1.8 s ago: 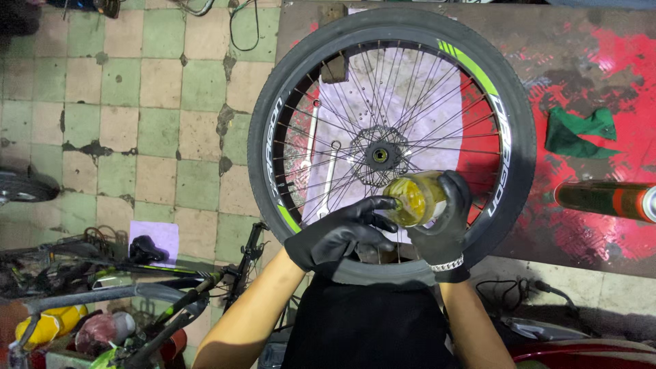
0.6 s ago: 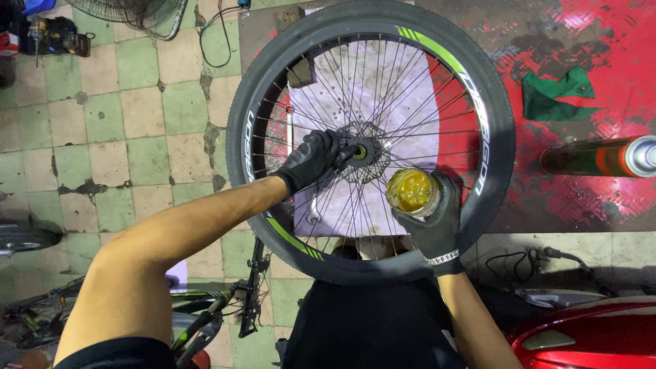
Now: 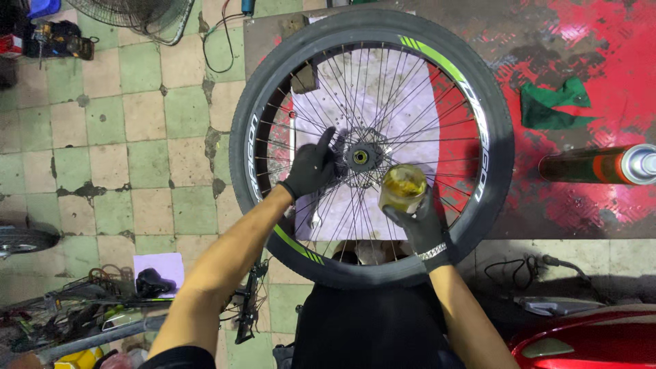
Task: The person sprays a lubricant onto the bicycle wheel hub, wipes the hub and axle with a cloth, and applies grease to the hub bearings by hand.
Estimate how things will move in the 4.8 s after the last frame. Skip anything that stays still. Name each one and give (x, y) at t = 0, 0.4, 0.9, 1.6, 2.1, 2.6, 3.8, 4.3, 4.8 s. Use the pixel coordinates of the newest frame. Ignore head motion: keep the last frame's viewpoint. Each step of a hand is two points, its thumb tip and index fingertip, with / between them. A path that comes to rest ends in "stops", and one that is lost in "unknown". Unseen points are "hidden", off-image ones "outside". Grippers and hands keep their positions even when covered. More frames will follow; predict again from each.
bicycle wheel: (367, 154) (356, 162) (375, 150) (370, 160) stops
jar of yellow grease: (404, 189) (403, 174) (437, 117) (389, 107) (421, 156) (426, 169) (415, 186) (417, 185) (413, 191)
left hand: (331, 164)/(333, 129) (329, 176)/(323, 140) (360, 197)/(350, 169) (362, 218)/(373, 211) (353, 183)/(356, 161) (363, 190)/(366, 166) (358, 188)/(354, 165) (366, 191)/(357, 166) (370, 219)/(372, 190)
right hand: (391, 212)/(407, 181) (396, 192)/(405, 170) (435, 128)/(434, 116) (388, 117)/(384, 99) (410, 176)/(420, 147) (411, 195)/(428, 160) (395, 208)/(433, 165) stops

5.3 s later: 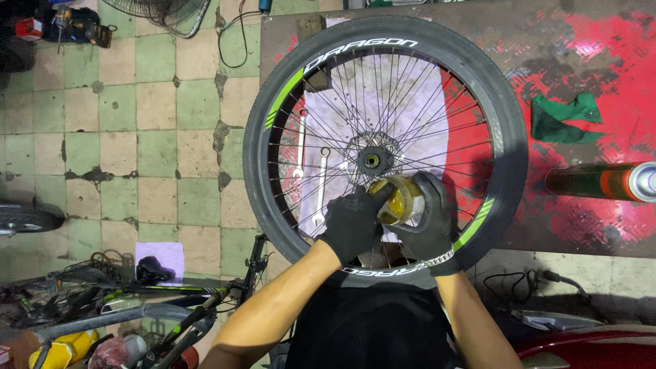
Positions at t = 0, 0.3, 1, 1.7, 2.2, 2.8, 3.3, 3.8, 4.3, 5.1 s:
jar of yellow grease: (398, 201) (389, 200) (427, 192) (429, 197) (431, 200) (428, 199) (426, 199) (431, 204) (461, 221) (409, 280)
left hand: (379, 227)/(391, 188) (373, 224)/(385, 190) (347, 173)/(361, 154) (356, 171)/(374, 162) (351, 184)/(359, 171) (362, 203)/(368, 191) (352, 192)/(357, 176) (394, 255)/(413, 208) (379, 263)/(402, 232) (346, 287)/(373, 276)
right hand: (384, 220)/(419, 177) (377, 219)/(409, 180) (406, 210)/(454, 179) (406, 215)/(453, 183) (409, 218)/(457, 187) (407, 216)/(454, 185) (405, 218)/(451, 185) (407, 220)/(452, 182) (434, 231)/(483, 195) (404, 296)/(418, 250)

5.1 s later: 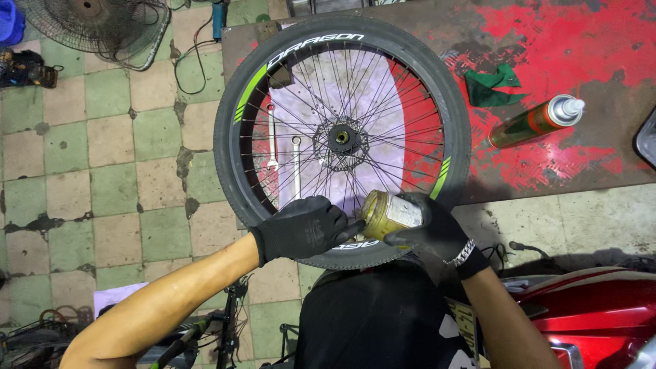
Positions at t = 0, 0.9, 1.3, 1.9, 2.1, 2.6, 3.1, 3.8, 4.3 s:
jar of yellow grease: (392, 216) (455, 175) (488, 168) (491, 169) (497, 172) (491, 172) stops
left hand: (335, 235)/(359, 218) (412, 210)/(429, 176) (457, 178)/(462, 156) (435, 197)/(430, 174) (411, 197)/(406, 182) (275, 216)/(292, 193) (93, 233)/(105, 218) (73, 21)/(96, 20) outside
right hand: (390, 238)/(395, 201) (448, 209)/(480, 153) (481, 197)/(509, 149) (472, 184)/(503, 158) (473, 181)/(511, 168) (430, 202)/(456, 193) (176, 225)/(176, 204) (136, 34)/(146, 18) outside

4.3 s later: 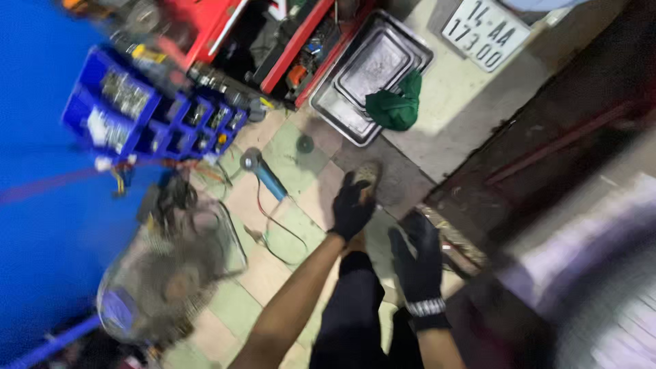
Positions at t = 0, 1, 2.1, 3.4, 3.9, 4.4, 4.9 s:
large green cloth: (396, 106) (401, 155) outside outside outside outside outside
left hand: (374, 200)/(369, 184) (374, 174)/(388, 173) outside outside outside outside outside
right hand: (393, 236)/(413, 217) (425, 172)/(435, 171) outside outside outside outside outside

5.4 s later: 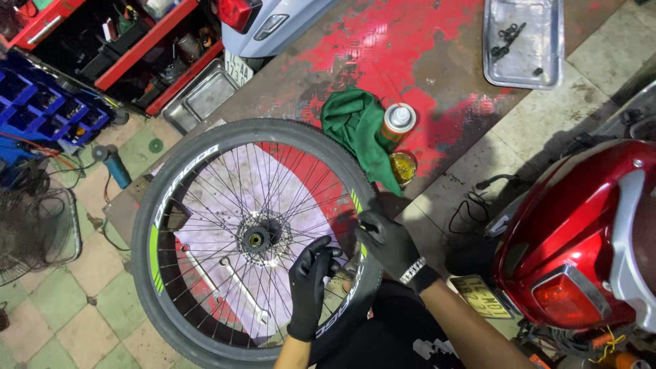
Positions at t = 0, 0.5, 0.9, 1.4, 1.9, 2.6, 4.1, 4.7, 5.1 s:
large green cloth: (357, 128) (357, 128) (357, 128) (357, 128) (339, 95) (332, 95) stops
small green rag: (357, 102) (357, 102) (357, 102) (357, 102) (357, 102) (357, 102) (421, 79) (446, 66) (457, 66)
dark metal axle: (509, 41) (509, 41) (509, 41) (522, 35) (472, 101) (437, 78) (392, 63) (465, 7) (465, 16)
left hand: (322, 252)/(328, 238) (370, 242)/(375, 231) (422, 192)/(421, 183) (389, 164)/(373, 163) (328, 59)/(322, 56) (465, 101)/(451, 95) (404, 96)/(403, 100) (469, 40)/(468, 55) (475, 40)/(471, 42)
right hand: (356, 231)/(361, 215) (436, 216)/(434, 205) (507, 61)/(505, 75) (504, 40)/(506, 53) (486, 122)/(473, 133) (459, 116)/(450, 106) (457, 73)/(451, 47) (478, 55)/(464, 41) (470, 52)/(461, 53)

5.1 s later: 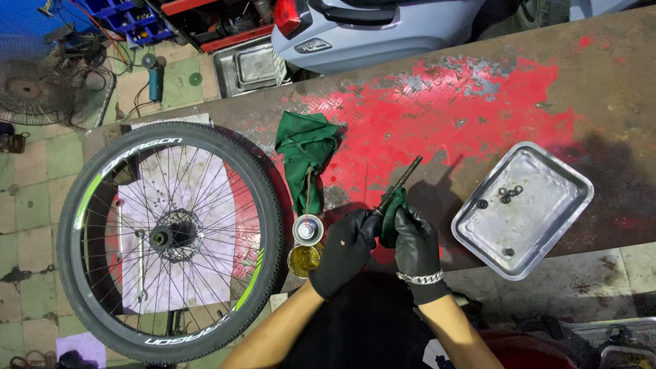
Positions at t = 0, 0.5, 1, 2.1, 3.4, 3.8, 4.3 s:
small green rag: (394, 213) (383, 211) (395, 224) (414, 206) (398, 207) (402, 208) (398, 204)
dark metal axle: (398, 187) (403, 191) (406, 203) (388, 207) (398, 210) stops
left hand: (372, 224)/(374, 220) (371, 224)/(372, 222) (382, 237)/(376, 241) (356, 236)/(364, 251) (381, 247)/(372, 248) (379, 250)/(381, 254) (386, 243)/(381, 235)
right hand: (399, 215)/(392, 210) (392, 221)/(388, 217) (396, 220)/(389, 218) (433, 194)/(419, 172) (413, 196)/(399, 192) (424, 196)/(408, 190) (415, 194)/(400, 200)

